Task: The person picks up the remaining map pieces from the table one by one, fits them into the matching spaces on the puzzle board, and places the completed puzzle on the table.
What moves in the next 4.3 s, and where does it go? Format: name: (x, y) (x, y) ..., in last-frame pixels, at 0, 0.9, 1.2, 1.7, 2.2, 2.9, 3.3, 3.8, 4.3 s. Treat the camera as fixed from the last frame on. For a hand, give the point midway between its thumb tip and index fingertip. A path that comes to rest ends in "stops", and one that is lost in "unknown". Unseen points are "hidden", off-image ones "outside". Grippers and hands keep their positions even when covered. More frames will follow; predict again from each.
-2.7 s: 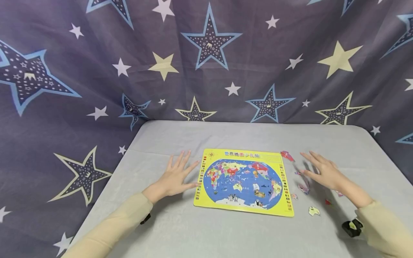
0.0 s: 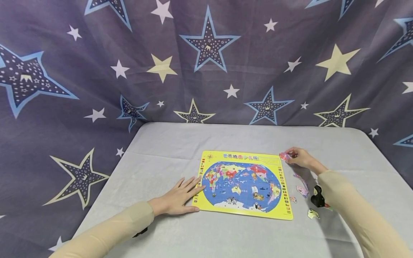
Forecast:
red-pink map puzzle piece: (285, 157) (287, 155) (287, 155) (280, 157) (269, 161) (261, 166) (259, 167) stops
right hand: (281, 157) (284, 153) (284, 153) (277, 155) (266, 159) (258, 162) (255, 163) (253, 164) (252, 167)

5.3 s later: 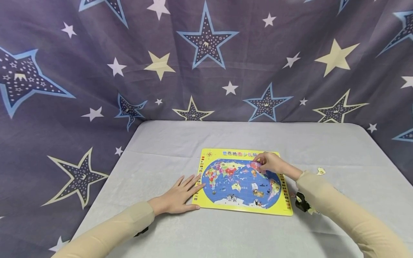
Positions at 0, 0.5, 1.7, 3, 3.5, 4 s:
right hand: (250, 165) (251, 164) (270, 159) (290, 170) stops

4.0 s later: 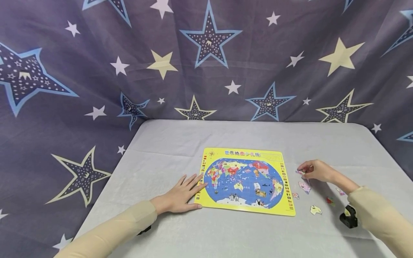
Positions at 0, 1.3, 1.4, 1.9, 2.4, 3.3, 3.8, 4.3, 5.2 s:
long thin purple map puzzle piece: (303, 176) (303, 176) (303, 176) (303, 176) (304, 177) (305, 180) (303, 182) (295, 182) (284, 186)
right hand: (294, 173) (295, 173) (295, 173) (295, 173) (296, 173) (297, 178) (295, 177) (290, 177) (278, 180)

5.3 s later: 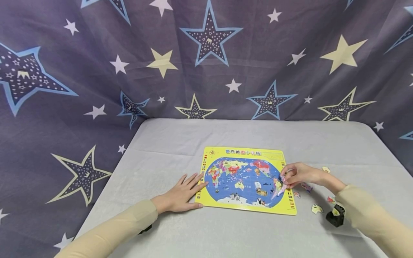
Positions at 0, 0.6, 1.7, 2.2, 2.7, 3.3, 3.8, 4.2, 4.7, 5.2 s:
long thin purple map puzzle piece: (283, 186) (279, 188) (277, 190) stops
right hand: (278, 179) (274, 181) (270, 184) (269, 185) (269, 185) (269, 185) (269, 187) (268, 187) (272, 185) (285, 177)

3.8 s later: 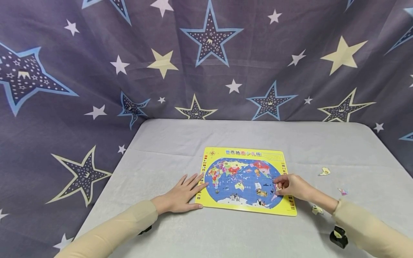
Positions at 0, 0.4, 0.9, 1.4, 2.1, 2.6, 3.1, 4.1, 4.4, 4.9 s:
right hand: (269, 188) (268, 188) (273, 185) (285, 178) (305, 169) (313, 168) (317, 169) stops

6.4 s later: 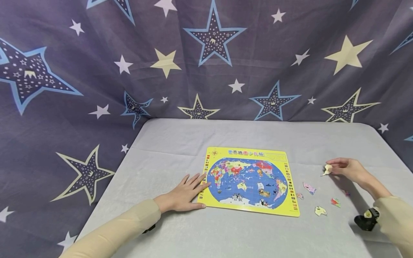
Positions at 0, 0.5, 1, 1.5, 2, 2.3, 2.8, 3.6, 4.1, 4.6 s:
pale yellow map puzzle piece: (328, 169) (317, 168) (306, 173) (294, 177) (287, 180) (285, 182) (283, 184) (281, 185) stops
right hand: (321, 166) (312, 164) (301, 168) (289, 174) (283, 177) (280, 179) (278, 182) (273, 186) stops

